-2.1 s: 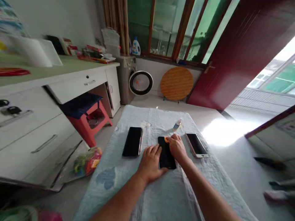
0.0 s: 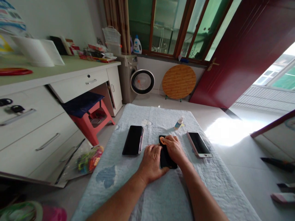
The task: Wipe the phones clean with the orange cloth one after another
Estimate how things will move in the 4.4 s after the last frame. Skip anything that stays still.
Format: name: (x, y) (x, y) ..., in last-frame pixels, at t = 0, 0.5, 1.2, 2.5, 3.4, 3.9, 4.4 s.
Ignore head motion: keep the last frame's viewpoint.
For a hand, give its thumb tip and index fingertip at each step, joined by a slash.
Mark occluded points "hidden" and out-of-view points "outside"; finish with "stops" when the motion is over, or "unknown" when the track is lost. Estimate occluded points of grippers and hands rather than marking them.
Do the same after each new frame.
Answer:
orange cloth: (163, 141) (164, 149) (169, 136) (169, 137) (171, 137) (173, 146) (172, 157)
left hand: (168, 168)/(164, 149) (168, 168)/(164, 145) (167, 169)/(166, 149) (168, 172)/(166, 150) (170, 173)/(167, 151) (170, 168)/(164, 148) (164, 162)/(162, 146)
right hand: (166, 142)/(160, 141) (166, 148)/(162, 151) (169, 140)/(166, 136) (173, 141)/(169, 137) (174, 141)/(171, 137) (174, 148)/(173, 150) (173, 158)/(175, 164)

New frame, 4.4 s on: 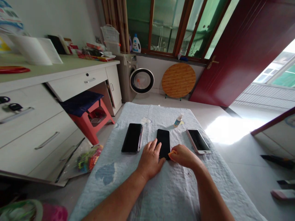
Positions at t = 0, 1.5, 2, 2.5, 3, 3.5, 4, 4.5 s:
orange cloth: (171, 154) (165, 129) (158, 129) (171, 135) (175, 151) (176, 151) (177, 153) (174, 154)
right hand: (173, 154)/(174, 161) (167, 130)/(165, 131) (162, 130)/(160, 130) (171, 136)/(170, 138) (176, 151)/(177, 157) (176, 152)/(178, 158) (177, 155)/(179, 160) (177, 158)/(172, 155)

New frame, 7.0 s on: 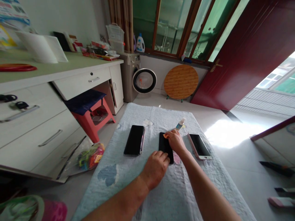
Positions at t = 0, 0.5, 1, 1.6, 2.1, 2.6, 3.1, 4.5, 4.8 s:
orange cloth: (166, 136) (157, 135) (157, 134) (158, 133) (168, 131) (174, 145) (178, 150) (169, 143) (164, 148)
left hand: (168, 162)/(170, 161) (168, 162)/(170, 154) (165, 161)/(166, 161) (167, 162)/(168, 160) (167, 162)/(168, 160) (167, 161)/(169, 160) (166, 160)/(169, 149) (170, 166)/(166, 148) (169, 164)/(162, 138)
right hand: (170, 136)/(165, 136) (161, 135)/(156, 137) (162, 149)/(159, 154) (159, 133)/(156, 135) (170, 132)/(166, 132) (174, 146)/(173, 148) (176, 151)/(174, 153) (171, 144)/(167, 144) (167, 151)/(161, 153)

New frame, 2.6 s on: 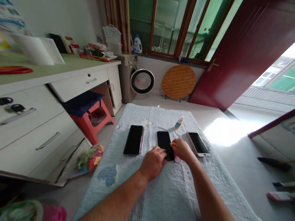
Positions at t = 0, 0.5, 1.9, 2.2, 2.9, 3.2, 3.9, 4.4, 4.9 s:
orange cloth: (173, 144) (177, 149) (168, 142) (163, 148) (169, 145) (168, 138) (168, 142) (167, 145) (160, 133)
left hand: (167, 160)/(168, 158) (165, 159)/(168, 148) (170, 164)/(165, 147) (168, 163)/(162, 138) (171, 165)/(165, 145) (170, 165)/(165, 145) (170, 161)/(166, 144) stops
right hand: (174, 145)/(172, 147) (176, 149)/(174, 151) (170, 143)/(167, 143) (166, 150)/(161, 152) (172, 146)/(167, 146) (169, 142)/(166, 138) (172, 144)/(167, 143) (169, 147)/(165, 147) (162, 132)/(159, 134)

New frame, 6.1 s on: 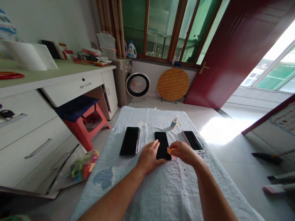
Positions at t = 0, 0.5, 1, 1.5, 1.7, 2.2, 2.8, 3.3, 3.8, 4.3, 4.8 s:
orange cloth: (170, 150) (172, 143) (181, 145) stops
left hand: (167, 160)/(161, 143) (162, 154)/(158, 141) (155, 149)/(158, 141) (152, 151)/(159, 141) (151, 152)/(159, 141) (151, 152)/(159, 143) (152, 151)/(159, 143) (153, 151)/(159, 142) (153, 151)/(155, 136) (163, 155)/(157, 137) (166, 161)/(162, 145)
right hand: (172, 151)/(170, 152) (172, 145)/(171, 146) (165, 146)/(166, 149) (157, 152)/(164, 142) (159, 152)/(165, 142) (158, 151)/(165, 143) (159, 150)/(166, 141) (159, 150)/(166, 140) (160, 147)/(162, 147) (167, 141)/(165, 142) (170, 146)/(167, 146)

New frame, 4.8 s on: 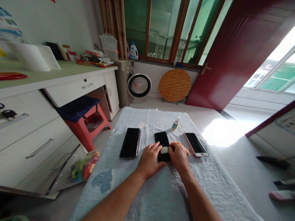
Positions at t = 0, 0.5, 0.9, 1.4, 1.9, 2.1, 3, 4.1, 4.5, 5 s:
orange cloth: (185, 150) (177, 145) (176, 144) (169, 145) (170, 148) (168, 146) (154, 131) (167, 150) (170, 166) (162, 139)
right hand: (171, 148)/(169, 149) (178, 145)/(176, 141) (176, 146)/(172, 145) (170, 145)/(168, 150) (172, 149)/(171, 154) (171, 145)/(169, 148) (158, 132)/(157, 133) (171, 148)/(170, 151) (173, 161)/(174, 166) (166, 139)/(164, 139)

